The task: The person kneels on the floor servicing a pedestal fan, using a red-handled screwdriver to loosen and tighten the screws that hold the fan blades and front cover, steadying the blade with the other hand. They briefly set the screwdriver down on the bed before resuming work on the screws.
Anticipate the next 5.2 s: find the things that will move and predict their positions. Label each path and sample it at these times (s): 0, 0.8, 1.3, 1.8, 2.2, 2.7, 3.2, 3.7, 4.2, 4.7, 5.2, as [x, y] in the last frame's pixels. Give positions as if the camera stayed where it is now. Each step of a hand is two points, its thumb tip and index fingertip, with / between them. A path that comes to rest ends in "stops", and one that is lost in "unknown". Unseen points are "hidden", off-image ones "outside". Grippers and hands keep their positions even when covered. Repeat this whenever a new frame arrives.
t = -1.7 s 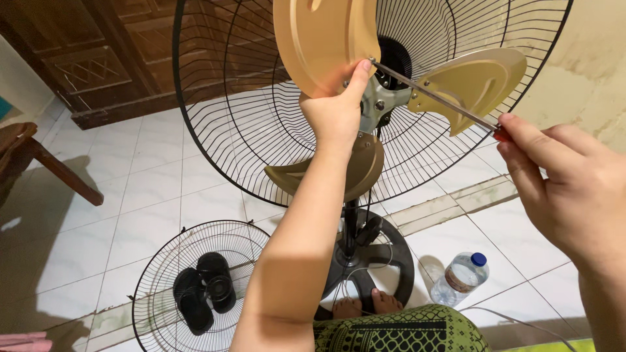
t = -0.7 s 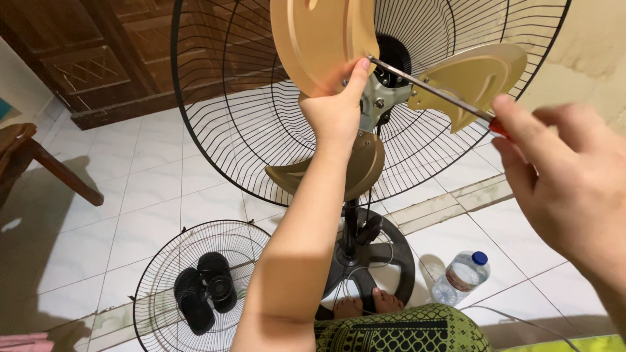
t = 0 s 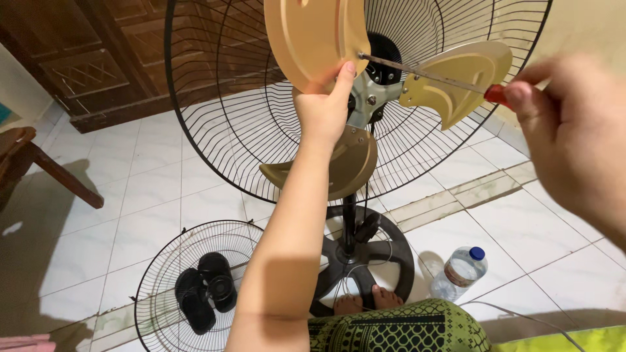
red-handled screwdriver: [465, 86] [461, 87] [462, 85] [460, 89] [462, 94] [461, 89] [456, 91] [454, 92] [452, 89] [453, 92] [456, 94]
left hand: [349, 66]/[347, 61] [342, 76]/[341, 66] [340, 78]/[339, 68] [340, 81]/[339, 70] [338, 82]/[338, 71] [341, 81]/[340, 71] [342, 80]/[341, 71] [343, 82]/[341, 73] stops
right hand: [511, 94]/[526, 73] [510, 101]/[522, 85] [518, 107]/[536, 83] [508, 118]/[547, 84] [506, 118]/[550, 76] [503, 115]/[527, 88] [496, 116]/[513, 98] [497, 120]/[509, 107] [505, 110]/[514, 88] [498, 118]/[511, 100] [494, 127]/[521, 97]

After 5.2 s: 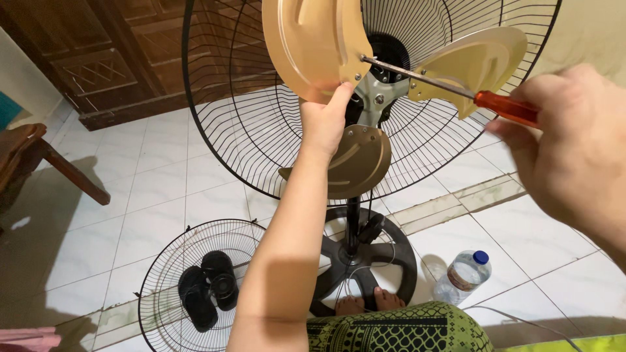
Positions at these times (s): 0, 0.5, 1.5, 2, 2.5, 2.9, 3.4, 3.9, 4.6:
red-handled screwdriver: [460, 91] [457, 88] [452, 87] [448, 94] [449, 91] [445, 96] [444, 92] [423, 159] [229, 314]
small silver screw: [362, 58] [364, 58] [362, 57] [361, 57] [362, 61] [358, 59] [356, 57] [357, 71] [357, 71]
left hand: [347, 83]/[345, 74] [349, 85]/[347, 75] [351, 78]/[350, 72] [348, 77]/[349, 69] [350, 80]/[348, 72] [347, 78]/[346, 70] [347, 78]/[345, 68] [313, 111]/[301, 100] outside
right hand: [497, 124]/[523, 94] [501, 114]/[508, 92] [470, 97]/[490, 98] [471, 104]/[481, 132] [465, 112]/[489, 88] [461, 109]/[486, 116] [468, 102]/[486, 133] [469, 183]/[455, 200] [247, 346]/[255, 340]

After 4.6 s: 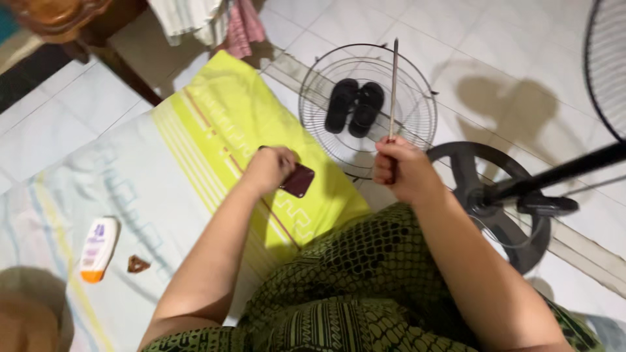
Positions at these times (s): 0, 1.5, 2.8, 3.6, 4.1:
red-handled screwdriver: [393, 110] [359, 142] outside hidden hidden
left hand: [291, 166]/[295, 162] [329, 165]/[330, 163] outside outside outside
right hand: [380, 145]/[387, 148] [350, 175]/[344, 172] outside outside outside

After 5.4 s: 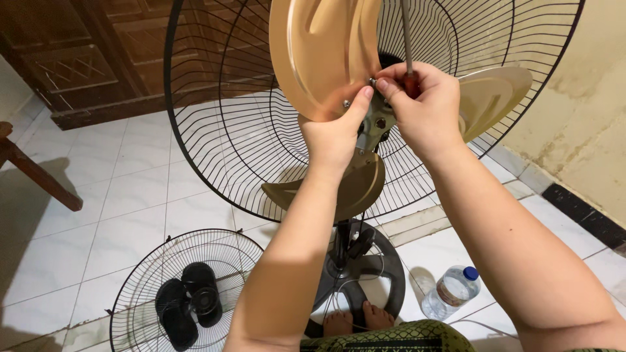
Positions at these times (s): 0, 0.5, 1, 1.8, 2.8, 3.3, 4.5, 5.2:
red-handled screwdriver: [408, 54] [399, 48] [393, 46] [433, 69] [481, 147] [483, 147] [485, 153] [512, 124]
small silver screw: [373, 81] [371, 80] [371, 78] [373, 80] [382, 84] [382, 83] [386, 88] [387, 86]
right hand: [382, 80]/[383, 77] [380, 80]/[382, 76] [381, 77]/[385, 73] [453, 120]/[453, 94] [520, 179]/[526, 157] [521, 179]/[528, 157] [531, 191]/[543, 157] [551, 135]/[589, 109]

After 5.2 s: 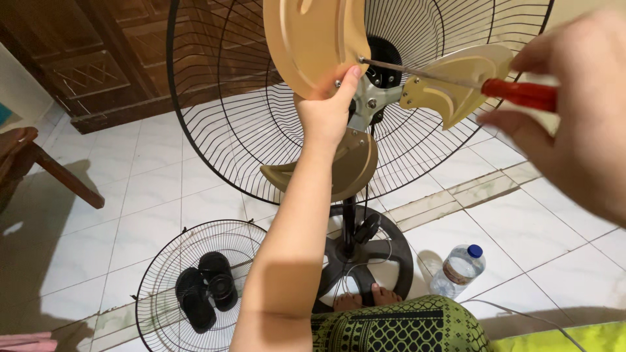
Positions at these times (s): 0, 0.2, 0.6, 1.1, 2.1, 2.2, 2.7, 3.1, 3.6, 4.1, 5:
red-handled screwdriver: [465, 84] [458, 98] [445, 110] [447, 106] [445, 105] [444, 106] [444, 102] [444, 101] [449, 98] [448, 108] [441, 107]
left hand: [356, 73]/[354, 66] [353, 75]/[351, 70] [346, 77]/[344, 67] [345, 80]/[343, 68] [346, 81]/[343, 71] stops
right hand: [495, 91]/[522, 66] [508, 124]/[496, 105] [474, 143]/[476, 117] [481, 137]/[484, 125] [488, 131]/[490, 126] [485, 134]/[492, 128] [487, 126]/[492, 118] [485, 134]/[510, 104] [491, 128]/[519, 95] [483, 139]/[478, 116] [477, 137]/[498, 112]

